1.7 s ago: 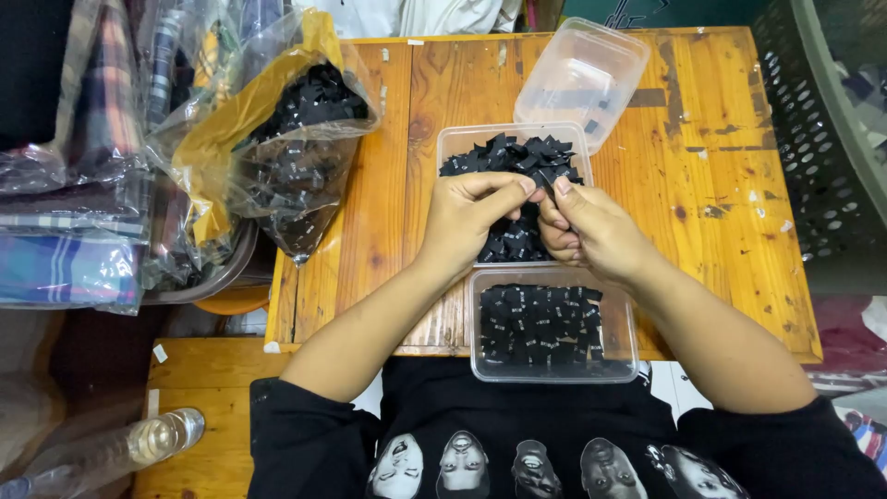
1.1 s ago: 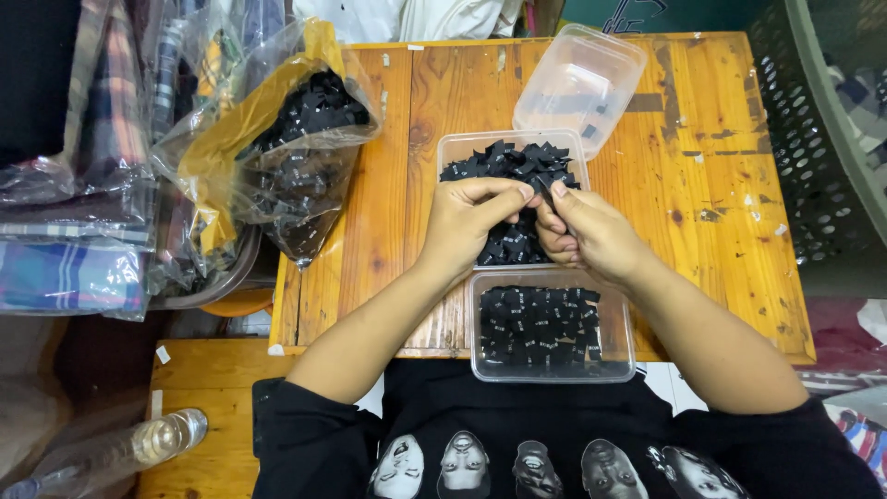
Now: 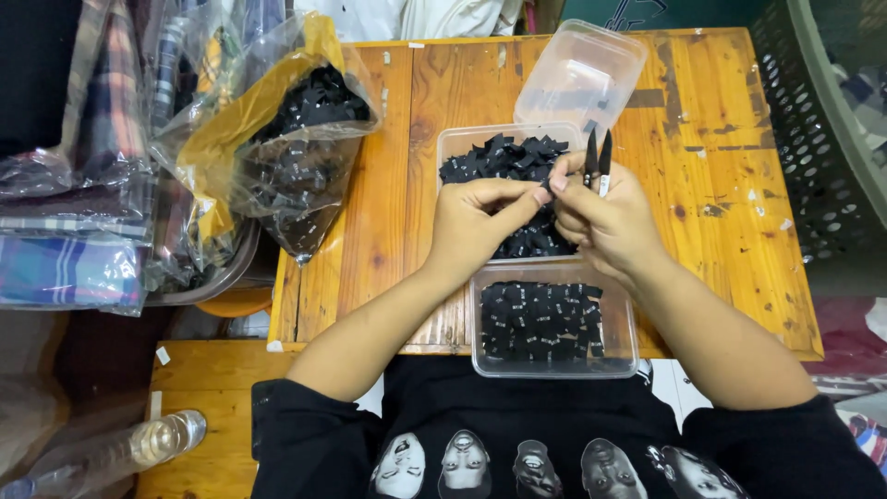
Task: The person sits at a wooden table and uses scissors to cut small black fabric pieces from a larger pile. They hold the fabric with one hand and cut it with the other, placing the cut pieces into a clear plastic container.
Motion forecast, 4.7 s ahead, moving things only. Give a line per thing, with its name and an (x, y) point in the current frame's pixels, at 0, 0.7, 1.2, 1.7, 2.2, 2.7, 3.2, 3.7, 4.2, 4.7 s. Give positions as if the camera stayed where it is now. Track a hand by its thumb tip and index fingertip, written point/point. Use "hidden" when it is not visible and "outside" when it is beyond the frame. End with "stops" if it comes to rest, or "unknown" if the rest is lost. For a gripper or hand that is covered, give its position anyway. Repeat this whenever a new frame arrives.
black thread snips: (597, 166) (563, 268) (593, 165) (581, 183) (574, 208) (570, 193) (572, 186) (585, 176) (597, 165) (597, 164)
clear plastic tub heaped with black labels: (513, 194) (516, 194) (518, 193) (527, 198) (531, 204) stops
small black fabric label: (547, 189) (523, 282) hidden hidden hidden hidden hidden hidden hidden hidden
left hand: (545, 194)/(547, 183) (474, 136)/(476, 137) (473, 172)/(484, 167) (459, 169)/(493, 166) (496, 201)/(500, 186) (516, 191)/(515, 156) (535, 202)/(524, 200) (521, 196)/(521, 199) (521, 201)/(515, 193) (521, 187)/(523, 188)
right hand: (552, 181)/(553, 173) (524, 276)/(516, 277) (562, 169)/(557, 157) (571, 191)/(567, 184) (548, 221)/(566, 201) (561, 201)/(563, 190) (551, 188)/(551, 196) (554, 182)/(554, 196) (554, 182)/(559, 175) (560, 168)/(562, 187)

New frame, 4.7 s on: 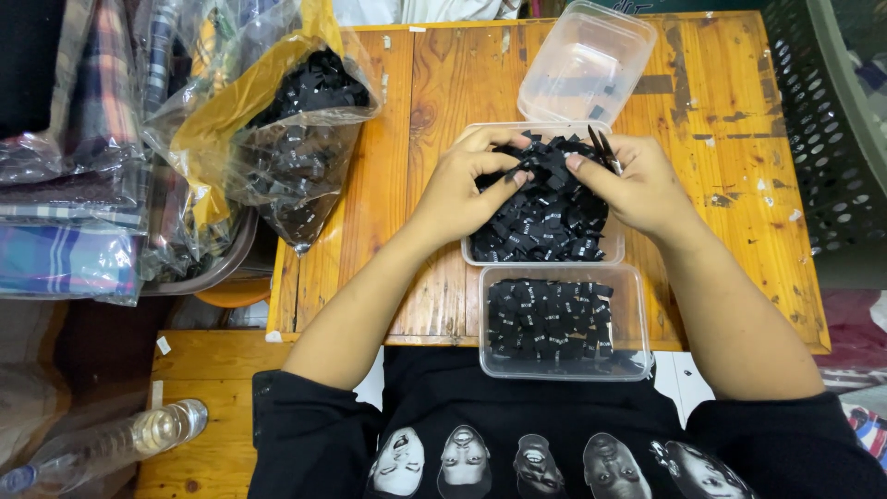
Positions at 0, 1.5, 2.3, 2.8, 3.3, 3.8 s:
black thread snips: (604, 152) (591, 180) (591, 179) (586, 159) stops
left hand: (525, 176)/(527, 177) (518, 175)/(521, 191) (524, 189)/(518, 201) (512, 188)/(523, 209) (512, 188)/(532, 201) (508, 181)/(534, 194)
right hand: (566, 156)/(568, 176) (546, 207)/(544, 166) (558, 174)/(548, 169) (568, 165)/(564, 165) stops

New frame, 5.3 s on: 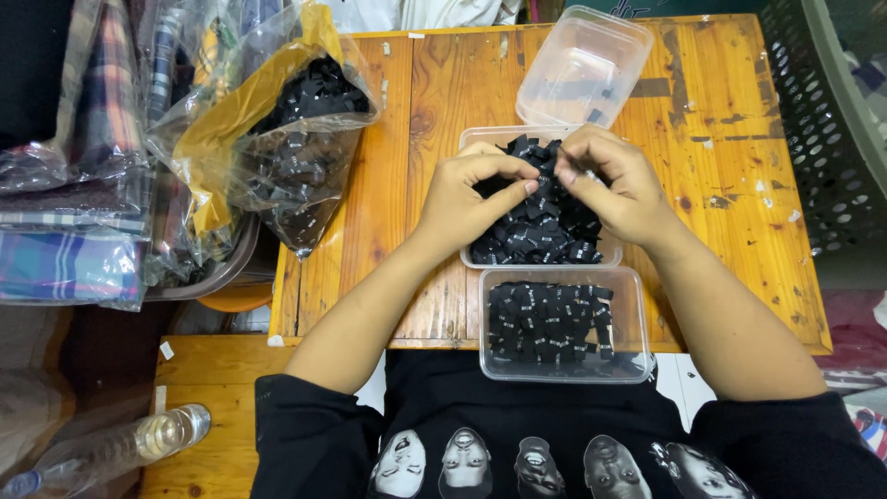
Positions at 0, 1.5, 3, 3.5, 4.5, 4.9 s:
black thread snips: (589, 171) (558, 192) (584, 179) (593, 155) (577, 165) (599, 146)
left hand: (534, 187)/(534, 175) (526, 172)/(529, 165) (532, 172)/(538, 165) (526, 160)/(544, 177) (523, 163)/(532, 166) (520, 163)/(521, 163)
right hand: (560, 173)/(559, 174) (570, 165)/(546, 206) (597, 145)/(561, 186) (561, 163)/(557, 163) (552, 176)/(547, 176) (569, 162)/(561, 159)

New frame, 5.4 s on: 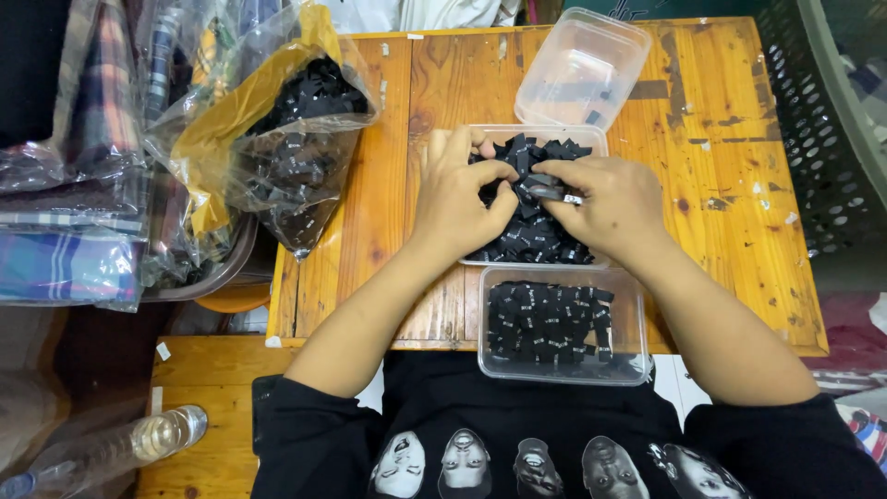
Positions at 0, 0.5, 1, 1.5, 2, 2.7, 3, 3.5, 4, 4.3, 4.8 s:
black thread snips: (557, 193) (578, 180) (586, 179) (593, 165) (589, 164) (591, 178) (587, 184) (618, 181) (554, 193) (555, 192) (578, 188)
small black fabric label: hidden hidden (540, 183) (540, 177) (537, 175) (535, 177) (542, 180) (528, 160) (538, 174) stops
left hand: (506, 184)/(508, 182) (500, 176)/(514, 173) (526, 180)/(526, 180) (523, 179)/(525, 177) (518, 176)/(518, 176) (520, 175)/(520, 175) (540, 191)/(540, 170) (519, 164)/(523, 156) (533, 178)/(535, 169) (536, 182)/(535, 174) (532, 180)/(537, 176)
right hand: (543, 190)/(542, 168) (548, 174)/(547, 170) (554, 178)/(548, 178) (560, 161)/(552, 164) (561, 163)/(554, 163) (551, 173)/(548, 165) (551, 176)/(547, 177) (631, 147)/(576, 169) (566, 168)/(539, 210) (566, 167)/(545, 210) (585, 158)/(557, 198)

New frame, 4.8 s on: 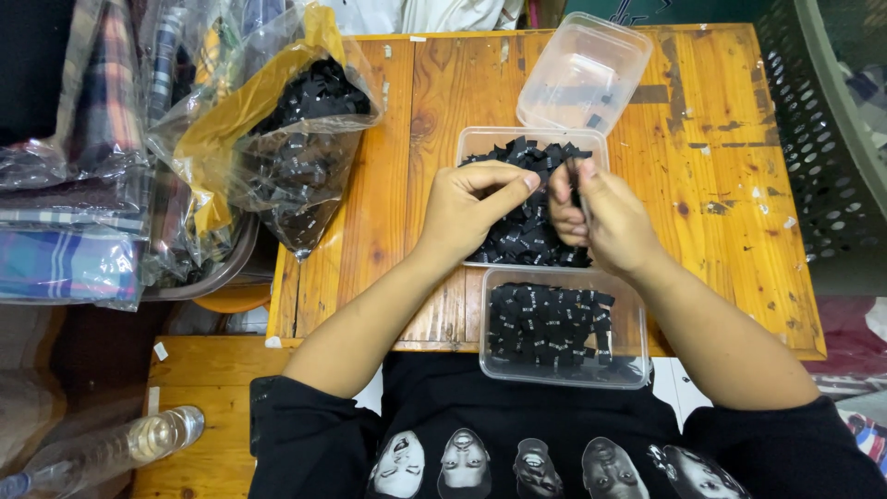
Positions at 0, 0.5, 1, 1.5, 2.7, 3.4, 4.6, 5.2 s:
black thread snips: (579, 191) (599, 166) (596, 187) (584, 234) (567, 196) (581, 194) (577, 192) (570, 186)
small black fabric label: (543, 177) (548, 182) (550, 207) hidden hidden hidden hidden hidden
left hand: (534, 183)/(540, 179) (538, 185)/(544, 185) (500, 151)/(503, 151) (472, 185)/(480, 159) (482, 172)/(482, 176) (524, 187)/(529, 182) (521, 182)/(525, 181) (467, 222)/(465, 188)
right hand: (587, 161)/(559, 200) (558, 177)/(557, 174) (546, 204)/(547, 196) (543, 240)/(532, 239) (537, 195)/(540, 183) (542, 192)/(542, 186) (536, 193)/(539, 175) (542, 183)/(538, 172)

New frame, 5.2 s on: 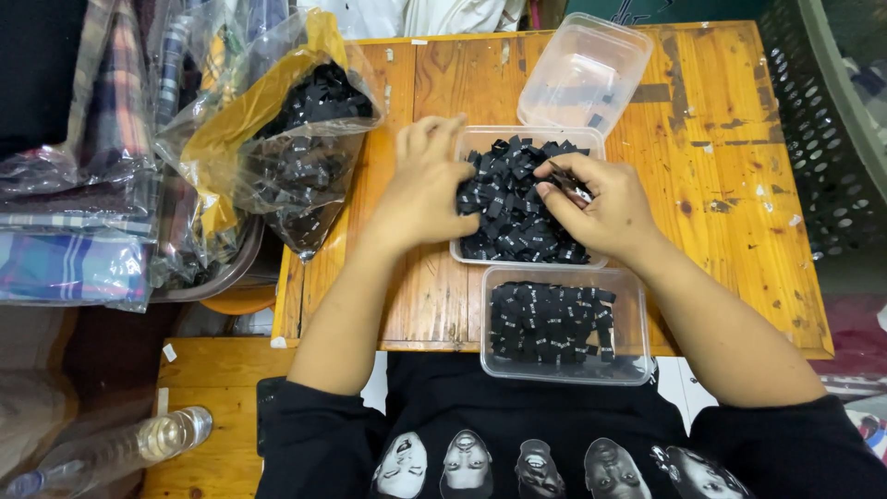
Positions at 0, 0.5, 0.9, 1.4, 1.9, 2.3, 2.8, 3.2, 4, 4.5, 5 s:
black thread snips: (571, 184) (568, 194) (568, 189) (575, 184) (579, 184) (582, 187) (577, 192) (579, 194) (583, 179) (589, 180) (584, 190)
left hand: (469, 222)/(466, 188) (523, 210)/(516, 203) (518, 202)/(506, 211) (510, 192)/(496, 210) (508, 179)/(489, 209) (515, 184)/(510, 215) (519, 186)/(511, 220) (522, 197)/(496, 226) (519, 202)/(518, 209) (522, 202)/(519, 201) (513, 196)/(520, 194)
right hand: (543, 182)/(539, 171) (529, 200)/(534, 169) (542, 189)/(537, 184) (553, 176)/(543, 183) (552, 177)/(552, 188) (538, 190)/(538, 167) (543, 189)/(540, 189) (536, 195)/(534, 189) (549, 181)/(546, 181) (548, 187)/(547, 178) (547, 187)/(544, 187)

